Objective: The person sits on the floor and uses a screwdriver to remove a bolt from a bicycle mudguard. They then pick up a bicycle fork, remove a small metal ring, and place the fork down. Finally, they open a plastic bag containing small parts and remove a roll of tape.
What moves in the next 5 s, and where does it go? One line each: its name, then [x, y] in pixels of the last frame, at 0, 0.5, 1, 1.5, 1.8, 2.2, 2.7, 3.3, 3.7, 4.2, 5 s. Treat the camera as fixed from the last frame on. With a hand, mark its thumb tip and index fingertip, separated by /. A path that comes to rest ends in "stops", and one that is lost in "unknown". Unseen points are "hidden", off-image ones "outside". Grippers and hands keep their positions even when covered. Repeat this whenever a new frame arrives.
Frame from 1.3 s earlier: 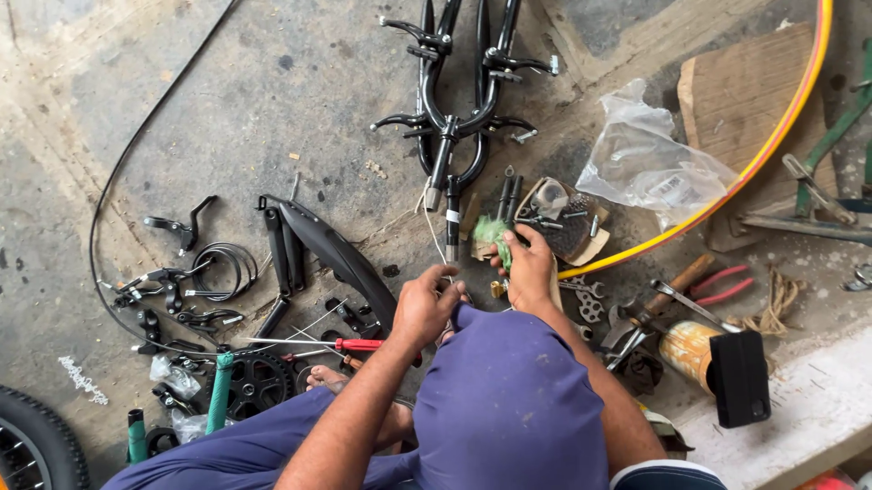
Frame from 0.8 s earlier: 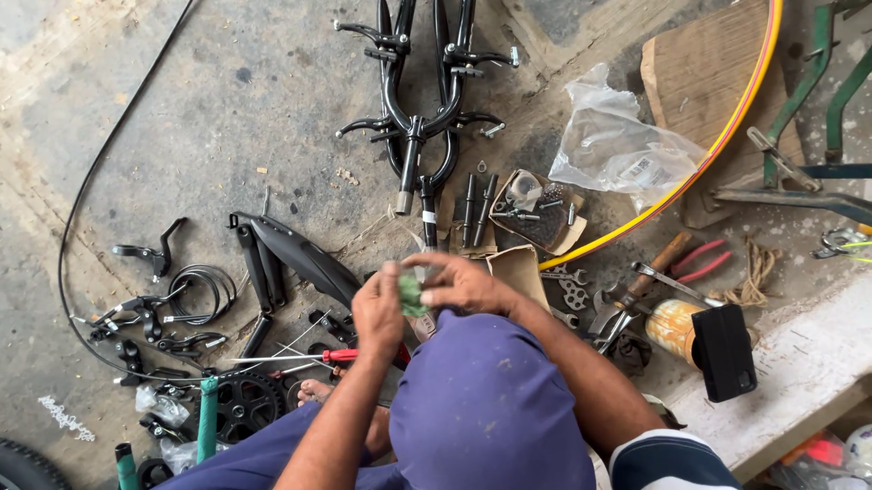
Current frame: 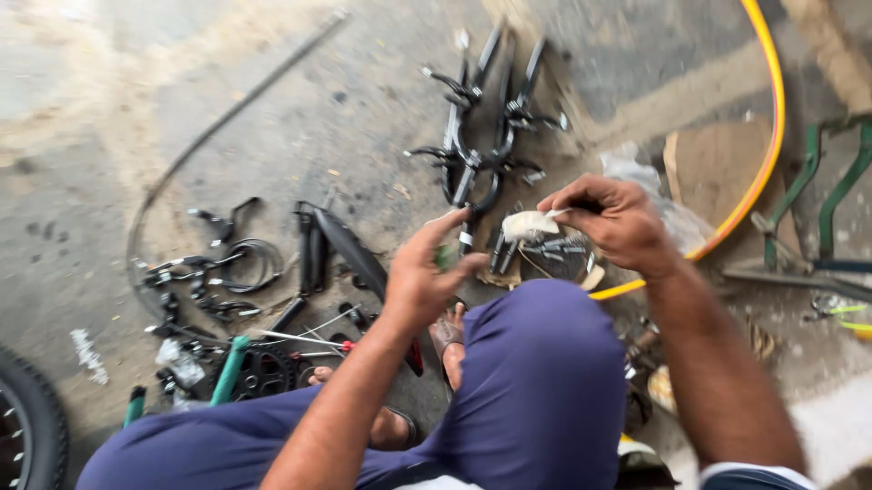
small green plastic packet: [444, 256] [388, 355] [291, 367] [346, 362] [331, 346] [327, 361] [354, 368] [348, 358] [337, 348] [337, 380] [337, 381]
small clear plastic pouch: [531, 223] [398, 280] [338, 316] [353, 315] [358, 320] [367, 313] [356, 309] [353, 315] [316, 319] [346, 365] [338, 347]
small beige tape roll: [518, 226] [396, 301] [330, 324] [361, 321] [362, 329] [367, 321] [357, 313] [357, 318] [369, 297] [606, 242] [573, 265]
left hand: [480, 260]/[463, 219] [383, 308]/[383, 283] [323, 350]/[296, 322] [332, 324]/[337, 318] [341, 334]/[337, 328] [335, 337]/[337, 326] [333, 321]/[332, 299] [325, 316]/[329, 301] [288, 309]/[298, 296] [342, 350]/[340, 337] [353, 337]/[351, 332]
right hand: [556, 214]/[551, 208] [423, 238]/[421, 229] [375, 299]/[373, 285] [368, 324]/[387, 324] [376, 314]/[379, 314] [378, 303]/[366, 294] [372, 311]/[360, 300] [366, 322]/[353, 304] [394, 294]/[370, 283] [613, 235]/[602, 233] [559, 272]/[575, 250]

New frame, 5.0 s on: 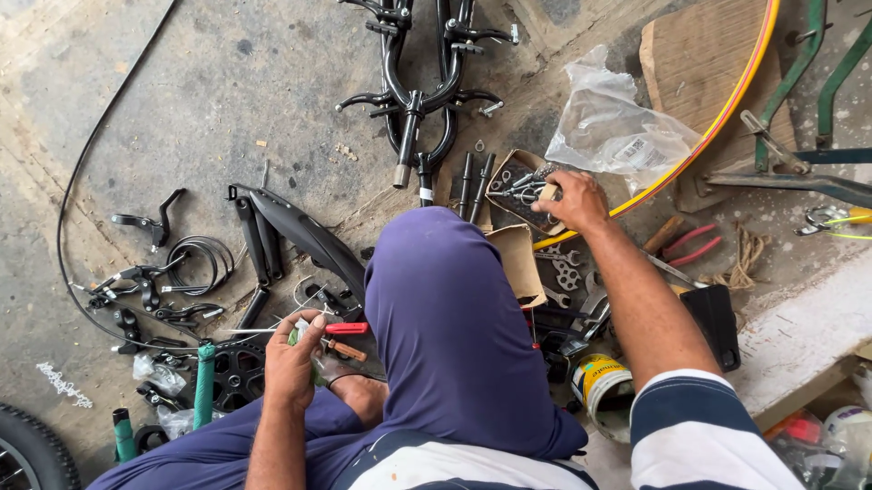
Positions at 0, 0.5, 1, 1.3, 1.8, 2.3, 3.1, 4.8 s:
small green plastic packet: [313, 367] [312, 375] [334, 373] [271, 407] hidden hidden outside hidden
small beige tape roll: [548, 196] [555, 188] [307, 317] [246, 376] hidden hidden hidden hidden
large clear plastic bag: [617, 129] [617, 129] [617, 129] [617, 129] [561, 46] [139, 409] [104, 488] outside
thin white string: hidden hidden [377, 234] [313, 299] [302, 295] [273, 330] [222, 389] hidden
left hand: [320, 320]/[318, 314] [294, 311]/[313, 318] [315, 298]/[328, 271] [210, 353]/[253, 353] [254, 329]/[274, 316] [185, 400]/[235, 364] outside/[133, 486] outside
right hand: [534, 206]/[549, 179] [557, 168]/[549, 164] [360, 372]/[368, 319] [546, 165]/[567, 125] [587, 135]/[580, 129] [238, 438]/[202, 457] [263, 335]/[259, 332] outside

